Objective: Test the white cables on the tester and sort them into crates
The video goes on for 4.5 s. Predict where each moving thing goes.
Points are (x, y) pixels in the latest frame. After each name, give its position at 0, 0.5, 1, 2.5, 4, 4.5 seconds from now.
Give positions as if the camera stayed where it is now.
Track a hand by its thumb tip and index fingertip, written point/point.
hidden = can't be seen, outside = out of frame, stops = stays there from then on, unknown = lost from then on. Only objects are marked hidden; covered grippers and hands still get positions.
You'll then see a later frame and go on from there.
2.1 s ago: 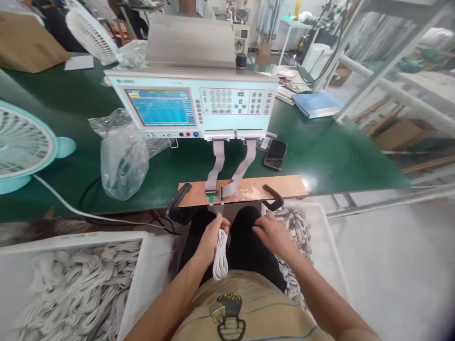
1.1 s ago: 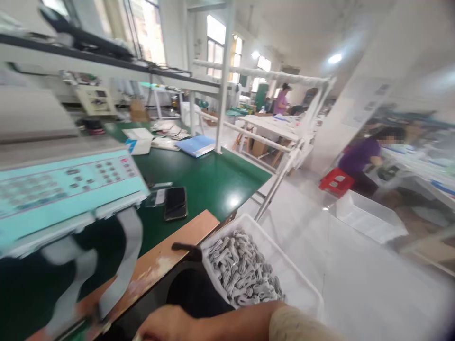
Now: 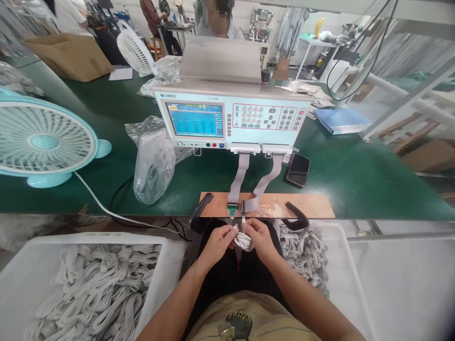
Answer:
coiled white cable: hidden hidden hidden hidden (276, 263) (260, 280)
left hand: (238, 229)/(239, 237) (234, 223)/(236, 231) (232, 221)/(239, 220) unknown
right hand: (244, 224)/(244, 228) (243, 222)/(244, 228) (243, 223)/(242, 227) (238, 222)/(238, 226) (288, 260)/(287, 244) (265, 277)/(259, 284)

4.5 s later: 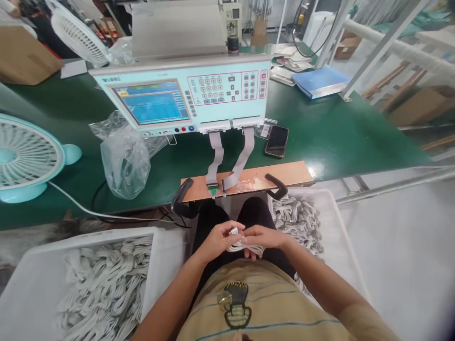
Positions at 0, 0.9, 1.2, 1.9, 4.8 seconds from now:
coiled white cable: (242, 245) (231, 224) (224, 215) stops
left hand: (241, 237)/(244, 230) (224, 215)/(224, 216) (214, 209)/(216, 206) (211, 201)/(216, 208) unknown
right hand: (244, 242)/(242, 249) (231, 208)/(232, 215) (225, 201)/(225, 206) (221, 198)/(220, 201) (222, 197)/(222, 203)

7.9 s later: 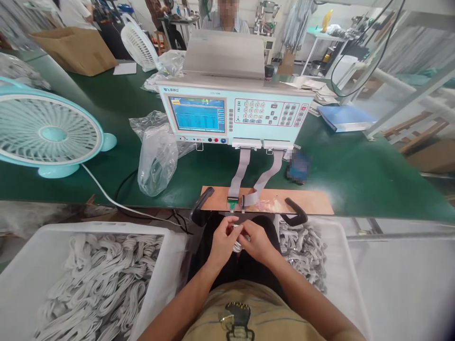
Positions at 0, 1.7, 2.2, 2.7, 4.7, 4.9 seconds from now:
coiled white cable: (237, 242) (240, 230) (242, 231) (241, 231) hidden hidden
coiled white cable: hidden hidden hidden (94, 293) (237, 263) (234, 255)
left hand: (241, 227)/(239, 224) (235, 214)/(238, 222) (112, 267)/(115, 260) (91, 280)/(88, 270) (239, 246)/(239, 243) (234, 239)/(236, 237)
right hand: (239, 233)/(241, 239) (241, 216)/(238, 217) (240, 215)/(239, 215) (240, 214)/(238, 214) (239, 254)/(237, 259) (237, 246)/(240, 253)

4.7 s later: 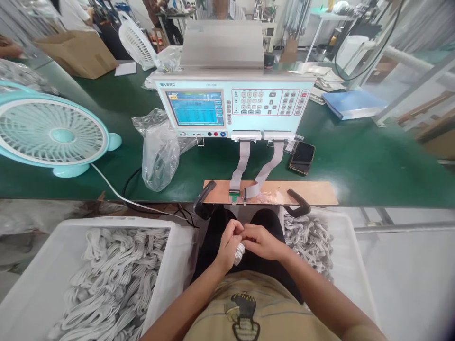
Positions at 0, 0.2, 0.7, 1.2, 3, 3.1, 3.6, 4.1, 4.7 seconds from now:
coiled white cable: (239, 252) (236, 244) (243, 224) (244, 221) (243, 221) (242, 221) (256, 236) hidden hidden
coiled white cable: hidden hidden hidden hidden (133, 267) (193, 254) (236, 247) (245, 273) (238, 229)
left hand: (240, 236)/(241, 233) (236, 229)/(238, 227) (236, 218)/(238, 216) (235, 213)/(237, 216) (136, 246)/(135, 238) (199, 223)/(201, 225) (237, 217)/(241, 220) (250, 226)/(260, 233) (242, 229)/(242, 227)
right hand: (241, 243)/(239, 248) (239, 236)/(242, 243) (244, 210)/(244, 215) (244, 206)/(243, 211) (243, 207)/(241, 209) (243, 206)/(241, 209) (258, 219)/(262, 228) (242, 262)/(241, 266) (243, 216)/(244, 219)

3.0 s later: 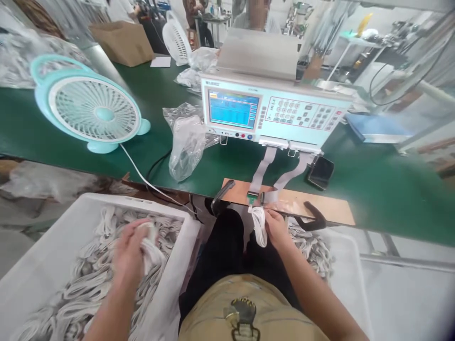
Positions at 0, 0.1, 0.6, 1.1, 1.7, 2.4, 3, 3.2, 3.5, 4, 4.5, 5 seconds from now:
coiled white cable: (259, 224) (258, 224) (272, 242) hidden hidden hidden hidden hidden hidden hidden hidden hidden
coiled white cable: (151, 250) (210, 247) (250, 249) (257, 276) (254, 231) (256, 231) (257, 230) (257, 231) (254, 228) (254, 223) stops
left hand: (156, 229)/(155, 222) (219, 219)/(219, 221) (254, 219)/(257, 223) (266, 231)/(274, 240) (259, 232)/(258, 230) (255, 217)/(253, 222) (254, 216)/(253, 218) (257, 219)/(255, 219) (254, 214)/(252, 224) (254, 208)/(255, 216) (154, 231)/(159, 229) (144, 274)/(143, 271)
right hand: (261, 210)/(257, 213) (262, 210)/(258, 212) (275, 225)/(277, 235) (255, 265)/(252, 268) (260, 219)/(260, 223) (262, 215)/(261, 218) (261, 212)/(261, 217) (261, 212)/(261, 218) (261, 211)/(260, 218) (262, 211)/(258, 214) stops

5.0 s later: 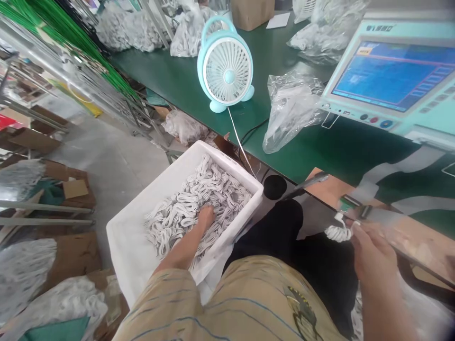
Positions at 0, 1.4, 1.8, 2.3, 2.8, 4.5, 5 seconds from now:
coiled white cable: hidden (342, 282) (333, 266) (345, 249) (356, 248) (359, 244) (349, 242)
left hand: (217, 213)/(217, 210) (352, 254)/(340, 264) (350, 256)/(350, 266) (354, 244)/(351, 242) (348, 238)/(351, 232) (351, 220)/(347, 233) (209, 191)/(210, 185)
right hand: (355, 225)/(354, 226) (391, 293)/(384, 289) (341, 270)/(337, 271) (363, 238)/(352, 238) (365, 231)/(354, 229) (363, 229)/(357, 227) (358, 227)/(354, 226)

